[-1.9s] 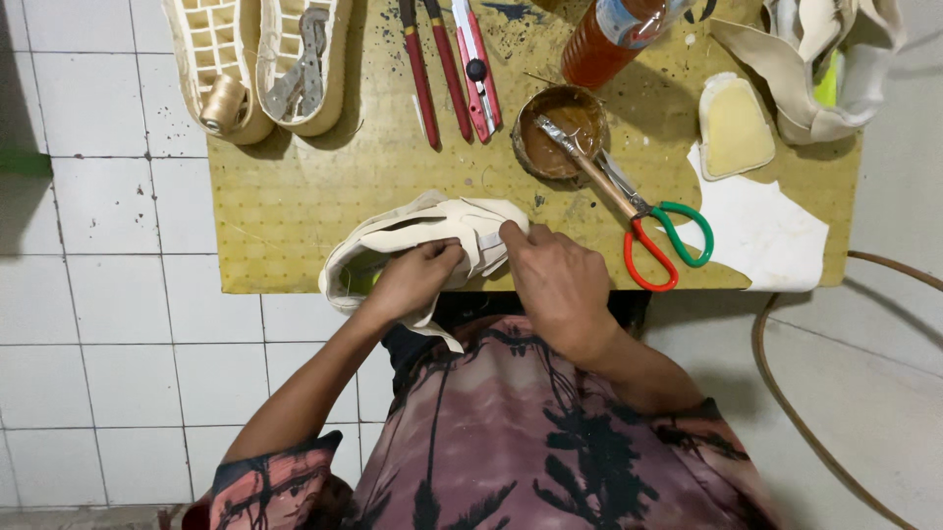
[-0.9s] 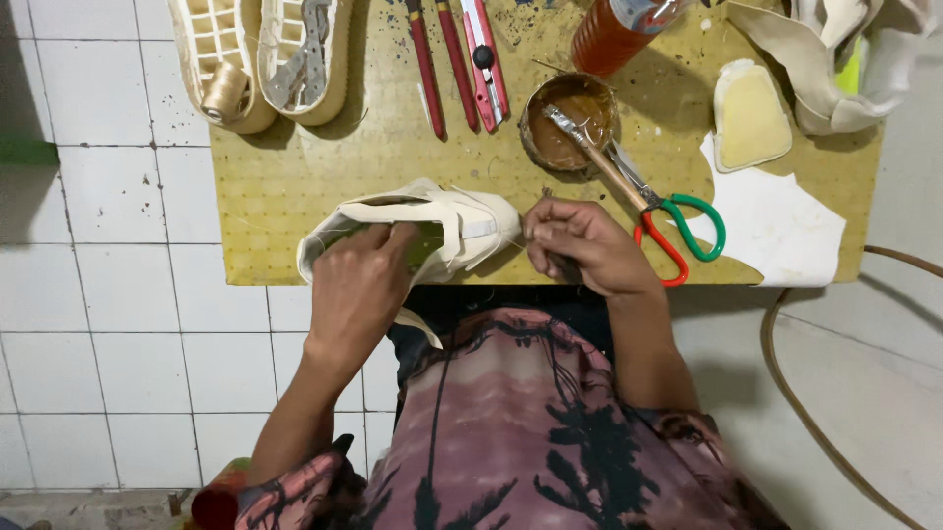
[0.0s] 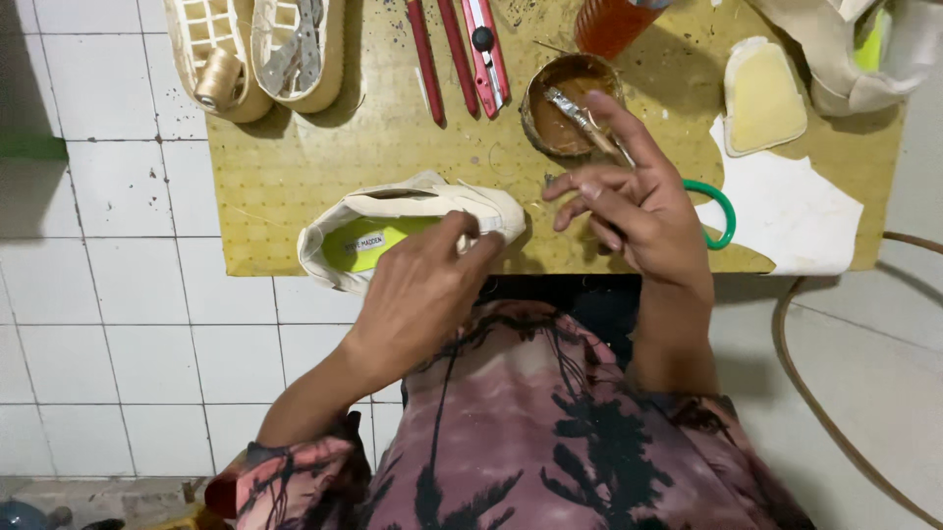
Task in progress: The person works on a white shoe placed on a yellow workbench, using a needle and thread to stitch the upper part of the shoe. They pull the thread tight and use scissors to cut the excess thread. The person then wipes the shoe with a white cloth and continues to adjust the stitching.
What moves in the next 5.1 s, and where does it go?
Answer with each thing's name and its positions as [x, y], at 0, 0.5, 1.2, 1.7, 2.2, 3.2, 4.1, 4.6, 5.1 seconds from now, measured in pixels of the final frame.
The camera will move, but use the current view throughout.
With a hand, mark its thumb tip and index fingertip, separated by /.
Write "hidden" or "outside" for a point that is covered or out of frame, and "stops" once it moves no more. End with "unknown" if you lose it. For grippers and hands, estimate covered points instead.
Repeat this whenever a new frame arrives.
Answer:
scissors with red and green handles: [690, 206] [690, 206] [661, 198] [648, 285] [571, 269] stops
left hand: [472, 268]/[490, 250] [512, 236]/[502, 241] [510, 195]/[498, 194] [510, 190]/[498, 191] [507, 192]/[496, 194] [510, 198]/[501, 199] [510, 201]/[502, 199] [516, 189]/[508, 190] [512, 187]/[507, 192]
right hand: [582, 193]/[594, 106] [562, 177]/[574, 105] [685, 258]/[697, 207] [648, 346]/[669, 273] [565, 305]/[567, 253] [568, 300]/[565, 259] [563, 300]/[569, 248] stops

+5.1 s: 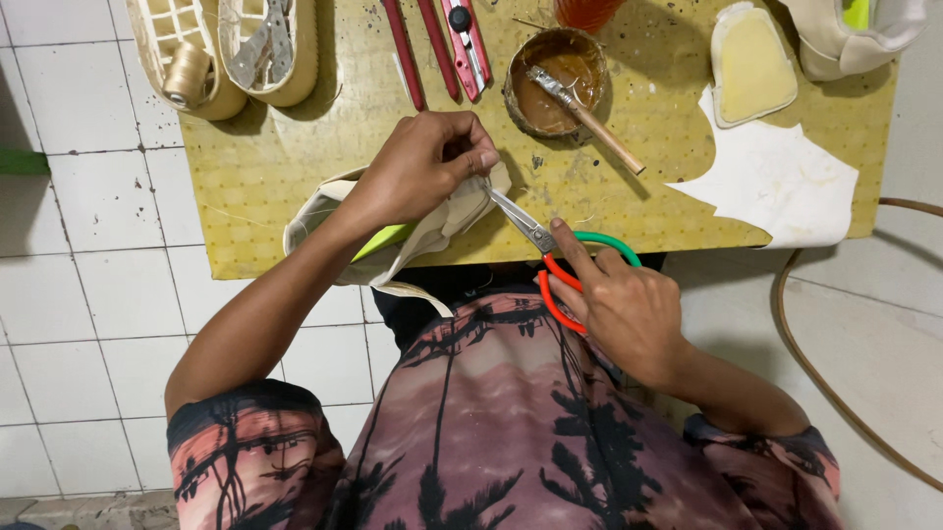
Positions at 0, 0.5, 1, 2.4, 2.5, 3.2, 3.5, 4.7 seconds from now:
white shoe with lime insole: [395, 231] [396, 233] [396, 233] [402, 212] [402, 212] [402, 212] [395, 221] [397, 228]
scissors with red and green handles: [554, 250] [553, 251] [553, 251] [592, 245] [606, 237] [577, 198] [588, 218] [588, 218]
left hand: [495, 170]/[491, 176] [493, 164]/[491, 172] [494, 164]/[493, 171] [469, 169]/[453, 190] [409, 190]/[396, 201] [365, 260]/[377, 260] [368, 265]/[384, 270] [441, 263]/[403, 232]
right hand: [555, 284]/[553, 234] [553, 286]/[553, 235] [552, 286]/[552, 233] [583, 285]/[596, 233] [605, 276]/[619, 227] [574, 234]/[583, 195] [462, 225]/[491, 174] [517, 244]/[506, 242]

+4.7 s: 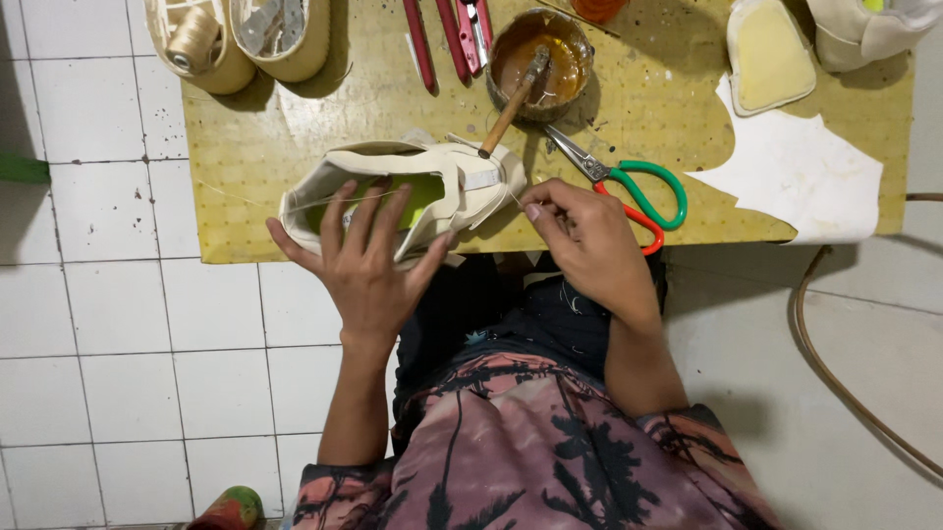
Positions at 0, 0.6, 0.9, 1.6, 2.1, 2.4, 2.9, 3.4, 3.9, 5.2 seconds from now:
white shoe with lime insole: [404, 199] [402, 205] [402, 207] [402, 202] [414, 204] [414, 204] [414, 189] [412, 183] [394, 109] [373, 90]
round brown glue bowl: [539, 65] [539, 65] [539, 65] [539, 65] [539, 65] [575, 83] [669, 69] stops
wooden-handled glue brush: [514, 102] [514, 102] [514, 102] [514, 102] [514, 102] [564, 114] [646, 108] stops
left hand: [450, 232]/[410, 198] [414, 260]/[378, 233] [239, 265]/[178, 250] [484, 228]/[444, 133] [428, 238]/[410, 198] [212, 270]/[207, 226] [228, 168]/[328, 133] [174, 158]/[286, 97] [350, 154]/[287, 96] [395, 139]/[378, 100]
right hand: [532, 216]/[520, 214] [934, 144]/[894, 140] [803, 176]/[785, 158] [508, 203]/[508, 163] [578, 132]/[576, 83] [593, 126]/[597, 113] [735, 168]/[747, 134] [510, 238]/[518, 157] [535, 146]/[530, 109] [464, 226]/[514, 152]

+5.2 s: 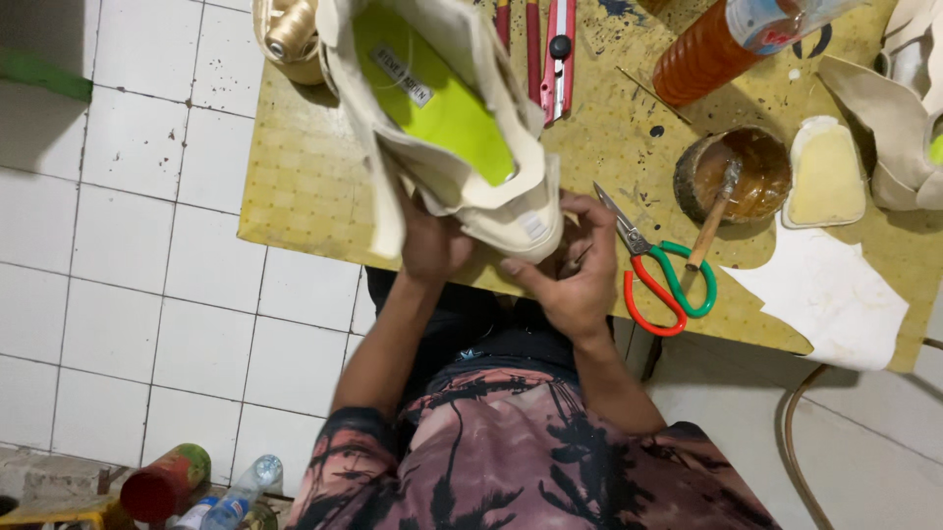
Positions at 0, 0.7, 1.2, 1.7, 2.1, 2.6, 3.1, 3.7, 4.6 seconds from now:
white shoe with lime insole: [454, 125] [488, 136] [532, 58] [537, 46] [628, 52] [630, 61] [566, 142] [546, 148] [548, 141]
left hand: [465, 180]/[457, 136] [413, 145]/[479, 113] [438, 45]/[551, 19] [512, 100]/[520, 131] [560, 252]/[599, 206] [628, 124]/[610, 87] [609, 140]/[620, 145] [571, 205]/[601, 185] [614, 143]/[612, 159]
right hand: [505, 271]/[571, 214] [530, 251]/[560, 220] [545, 263]/[547, 281] [616, 178]/[685, 96] [801, 89]/[807, 11] [776, 140]/[797, 62] [678, 156]/[680, 94] [649, 156]/[660, 152] [705, 150]/[702, 162]

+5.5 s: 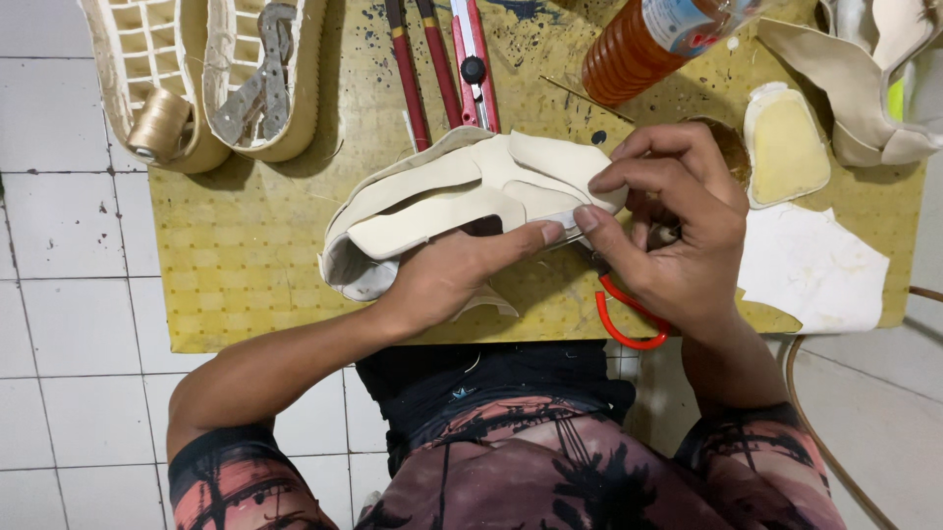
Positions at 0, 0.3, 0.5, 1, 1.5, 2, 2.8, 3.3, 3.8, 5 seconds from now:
dark-handled stitching awl: [665, 233] [661, 233] [665, 230] [645, 243] [644, 243] [650, 242] [647, 244] [643, 247] hidden hidden
left hand: [550, 241]/[568, 229] [544, 240]/[567, 231] [552, 229]/[576, 210] [546, 231]/[545, 241] [549, 235]/[557, 225] [550, 236]/[550, 244] [543, 233]/[564, 230] [545, 234]/[566, 226] [551, 237]/[578, 253] [551, 233]/[568, 225]
right hand: [582, 209]/[600, 188] [567, 222]/[600, 186] [586, 209]/[597, 182] [573, 226]/[566, 215] [561, 239]/[566, 217] [566, 244]/[575, 199] [568, 242]/[589, 181] [561, 240]/[578, 188] [566, 233]/[581, 200] [572, 221]/[575, 210]

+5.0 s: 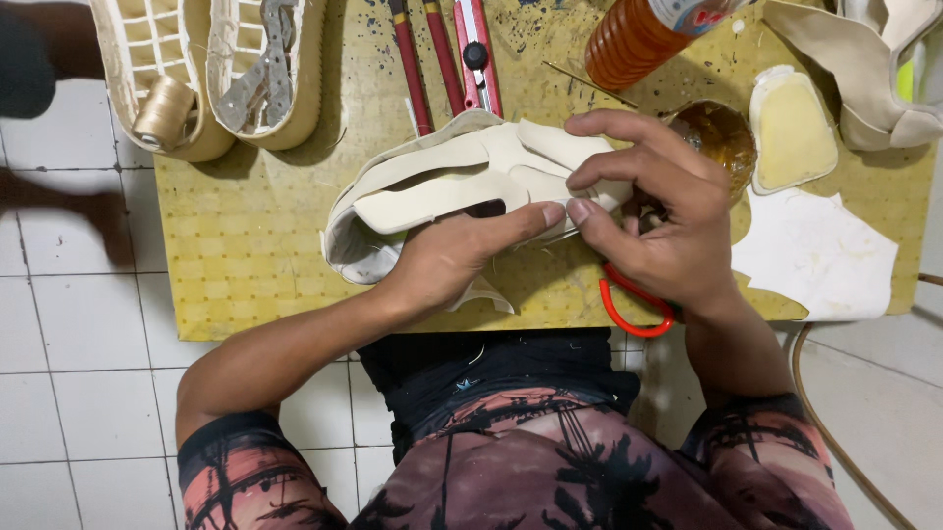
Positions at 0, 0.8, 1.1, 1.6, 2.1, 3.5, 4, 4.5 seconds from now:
left hand: [554, 214]/[572, 209] [518, 215]/[515, 239] [527, 214]/[527, 239] [541, 214]/[555, 215] [543, 218]/[553, 221] [545, 209]/[563, 192] [550, 213]/[564, 196] [546, 215]/[578, 203]
right hand: [575, 202]/[578, 191] [566, 196]/[582, 191] [571, 194]/[584, 183] [576, 192]/[587, 187] [593, 196]/[584, 191] [567, 213]/[568, 201] [575, 205]/[576, 178] [563, 200]/[575, 172]

